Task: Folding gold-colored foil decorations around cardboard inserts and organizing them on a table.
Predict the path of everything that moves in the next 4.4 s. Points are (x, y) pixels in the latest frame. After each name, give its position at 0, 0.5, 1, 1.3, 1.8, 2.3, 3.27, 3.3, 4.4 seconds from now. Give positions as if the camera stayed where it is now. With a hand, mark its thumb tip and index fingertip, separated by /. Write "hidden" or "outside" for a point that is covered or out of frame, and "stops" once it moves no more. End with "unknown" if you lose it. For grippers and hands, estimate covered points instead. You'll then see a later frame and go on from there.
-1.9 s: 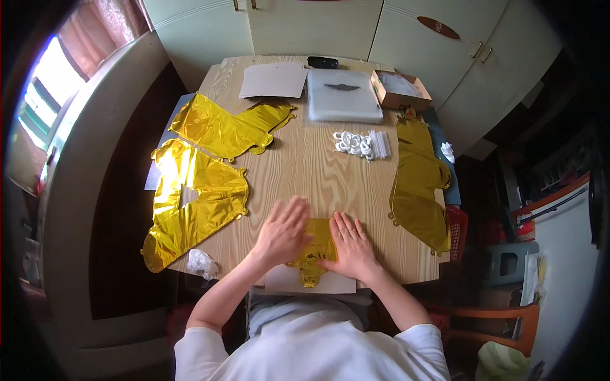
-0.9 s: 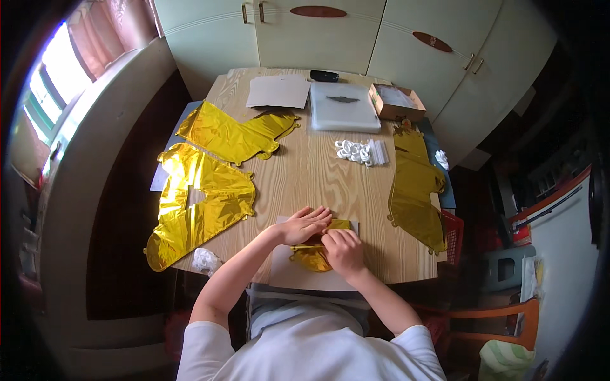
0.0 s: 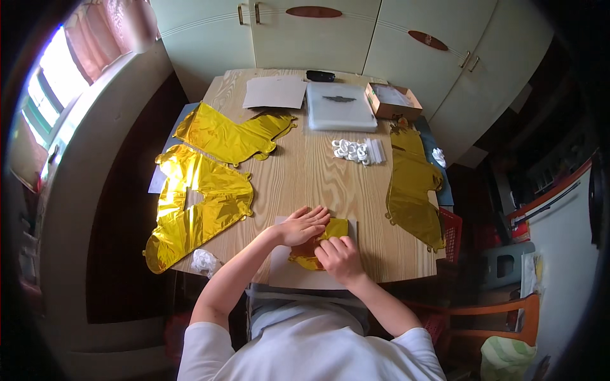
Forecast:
folded gold foil balloon: (313, 244) (315, 242) (316, 238) (319, 238) (318, 239) (313, 239) hidden hidden (310, 261)
cardboard insert with FALL print: (314, 255) (314, 255) (314, 255) (314, 255) (314, 255) (314, 255) (324, 263) (326, 268) (396, 243)
right hand: (322, 253)/(323, 251) (311, 291)/(321, 258) (326, 265)/(328, 239) (331, 231)/(332, 212) (326, 244)/(334, 213) (322, 251)/(333, 213) (329, 293)/(326, 287) (333, 297)/(330, 292) (423, 254)/(432, 239)

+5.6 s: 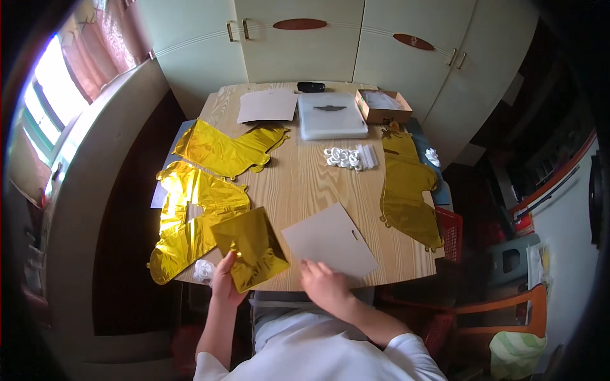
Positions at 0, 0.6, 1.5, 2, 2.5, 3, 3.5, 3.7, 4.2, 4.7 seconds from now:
folded gold foil balloon: (250, 250) (311, 252) (315, 253) (315, 253) (315, 253) (316, 253) (319, 256) (316, 250) (332, 239) (330, 239)
cardboard insert with FALL print: (330, 247) (317, 252) (319, 253) (319, 253) (319, 253) (319, 253) (321, 253) (315, 245) (331, 235) (328, 234)
left hand: (229, 252)/(246, 243) (296, 251)/(310, 249) (316, 269)/(309, 235) (311, 284)/(304, 233) (304, 286)/(298, 231) (299, 291)/(293, 251) (301, 290)/(314, 278) (320, 289)/(329, 273) (312, 262)/(312, 247) (285, 260)/(295, 247)
right hand: (309, 275)/(306, 261) (344, 257)/(343, 239) (325, 256)/(327, 224) (330, 276)/(328, 224) unknown

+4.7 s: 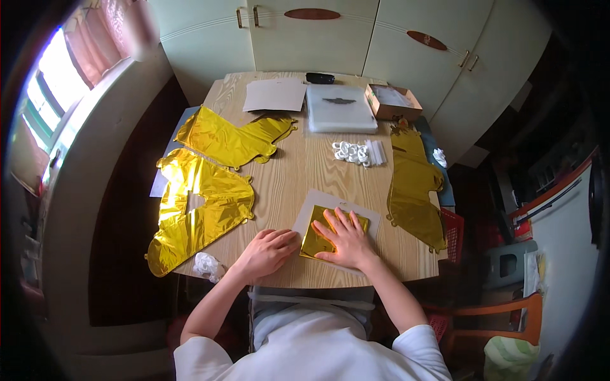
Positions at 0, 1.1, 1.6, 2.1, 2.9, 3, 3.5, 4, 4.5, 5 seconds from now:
left hand: (289, 255)/(299, 242) (294, 253)/(301, 244) (295, 252)/(301, 244) (292, 254)/(302, 242) (303, 273)/(308, 250) (303, 276)/(308, 251) (304, 270)/(305, 245) (310, 245)/(314, 225) (320, 251)/(317, 211) (319, 254)/(315, 211)
right hand: (317, 256)/(317, 221) (315, 258)/(308, 230) stops

